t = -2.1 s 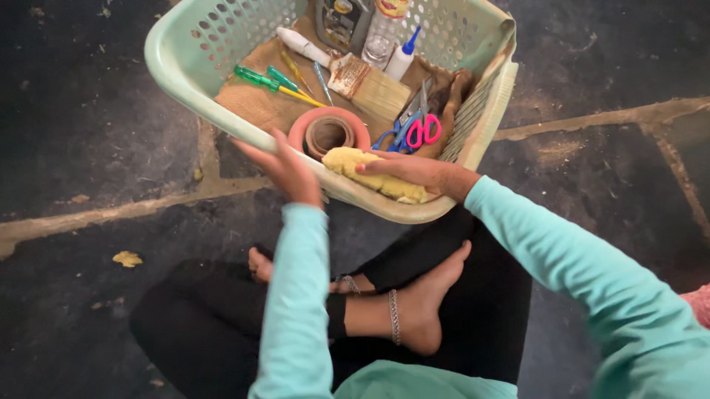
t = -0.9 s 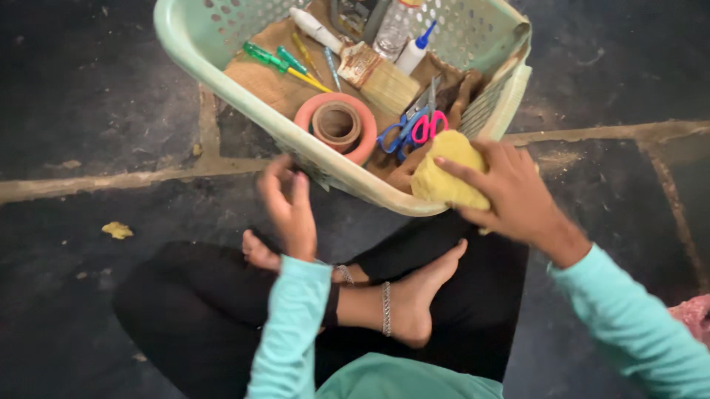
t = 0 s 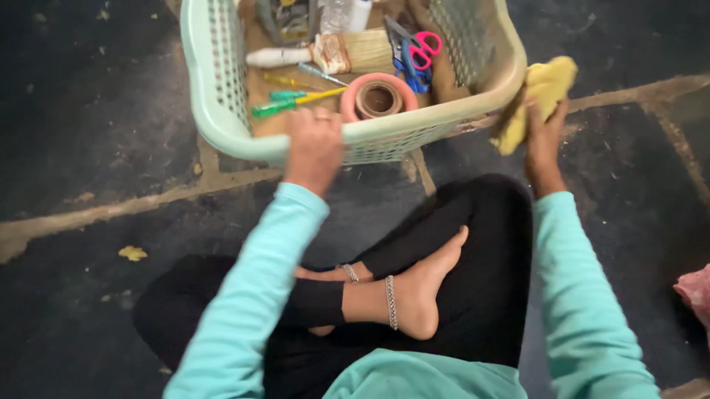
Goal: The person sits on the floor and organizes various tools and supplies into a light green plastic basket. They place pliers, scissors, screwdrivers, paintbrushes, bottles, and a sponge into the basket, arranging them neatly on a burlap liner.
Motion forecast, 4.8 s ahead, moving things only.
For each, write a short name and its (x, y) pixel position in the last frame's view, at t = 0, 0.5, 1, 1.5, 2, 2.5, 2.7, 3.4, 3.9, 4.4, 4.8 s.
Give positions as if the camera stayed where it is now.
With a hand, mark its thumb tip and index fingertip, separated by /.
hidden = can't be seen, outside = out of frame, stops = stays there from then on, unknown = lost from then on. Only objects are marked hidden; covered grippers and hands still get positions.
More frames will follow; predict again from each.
light green plastic basket: (346, 47) (336, 48) (338, 48) (339, 55) (344, 67) (346, 60) (336, 56) (340, 58) (341, 58) (347, 58) (340, 62)
yellow sponge: (535, 102) (490, 131) (445, 148) (374, 174) (452, 145) (391, 175) (446, 152) (398, 167) (366, 184) (447, 155) (499, 136)
left hand: (335, 132)/(330, 126) (357, 153)/(331, 130) (359, 138)/(328, 129) (354, 129)/(325, 128) (304, 115)/(294, 110) (299, 111)/(291, 106) (296, 111)/(291, 104) (289, 105)/(286, 96) (286, 103)/(288, 99) (290, 109)/(293, 105) (293, 108)/(296, 106)
right hand: (531, 102)/(543, 79) (524, 121)/(504, 104) (451, 139)/(442, 125) (384, 165)/(395, 154) (467, 129)/(454, 115) (395, 173)/(414, 161) (463, 149)/(459, 136) (409, 159)/(406, 146) (378, 171)/(390, 152) (464, 153)/(454, 140) (504, 129)/(495, 117)

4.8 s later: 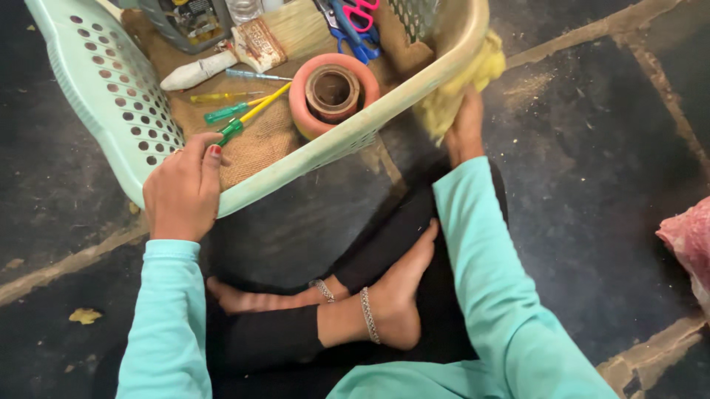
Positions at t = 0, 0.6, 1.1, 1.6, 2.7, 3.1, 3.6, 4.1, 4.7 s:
light green plastic basket: (253, 67) (258, 67) (247, 80) (241, 84) (234, 44) (240, 44) (213, 99) (194, 135) (214, 135)
yellow sponge: (461, 86) (318, 191) (491, 72) (248, 230) (412, 35) (404, 75) (309, 215) (226, 223) (430, 107)
left hand: (214, 146)/(219, 139) (216, 146)/(219, 139) (222, 154)/(218, 147) (210, 148)/(204, 145) (257, 186)/(245, 162) (239, 191)/(234, 175) (83, 215)/(73, 203) (214, 257)/(181, 250) (345, 242)/(282, 244)
right hand: (465, 77)/(452, 65) (323, 186)/(326, 150) (497, 70)/(514, 58) (265, 238)/(255, 210) (425, 40)/(414, 7) (422, 105)/(407, 58) (316, 247)/(314, 206) (224, 255)/(241, 213) (436, 74)/(411, 72)

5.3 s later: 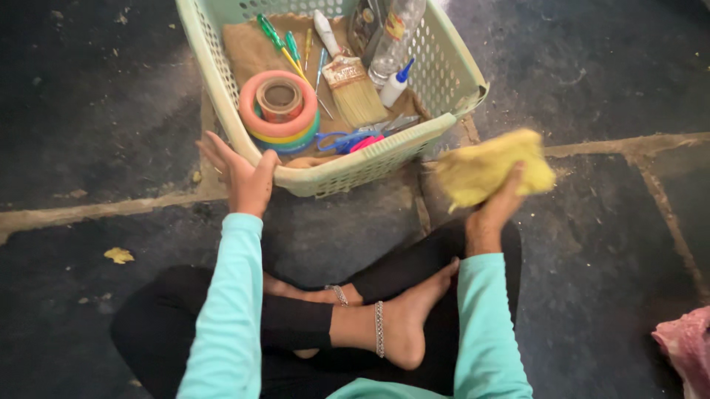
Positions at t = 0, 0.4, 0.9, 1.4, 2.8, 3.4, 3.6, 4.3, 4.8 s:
light green plastic basket: (324, 72) (300, 66) (316, 75) (323, 78) (325, 63) (357, 62) (365, 63) (366, 61) (338, 45)
yellow sponge: (491, 168) (409, 146) (289, 194) (326, 201) (456, 161) (422, 164) (408, 178) (463, 181) (419, 174)
left hand: (274, 152)/(203, 129) (267, 120)/(228, 69) (278, 124)/(244, 79) (281, 123)/(252, 87) (355, 127)/(342, 103) (412, 146)/(401, 134) (415, 150)/(409, 135) (324, 157)/(340, 136) (253, 106)/(269, 70)
right hand: (522, 167)/(522, 157) (391, 150)/(425, 151) (279, 196)/(296, 179) (329, 217)/(310, 213) (453, 163)/(475, 163) (419, 170)/(429, 162) (402, 188)/(415, 175) (466, 186)/(476, 186) (417, 175)/(426, 174)

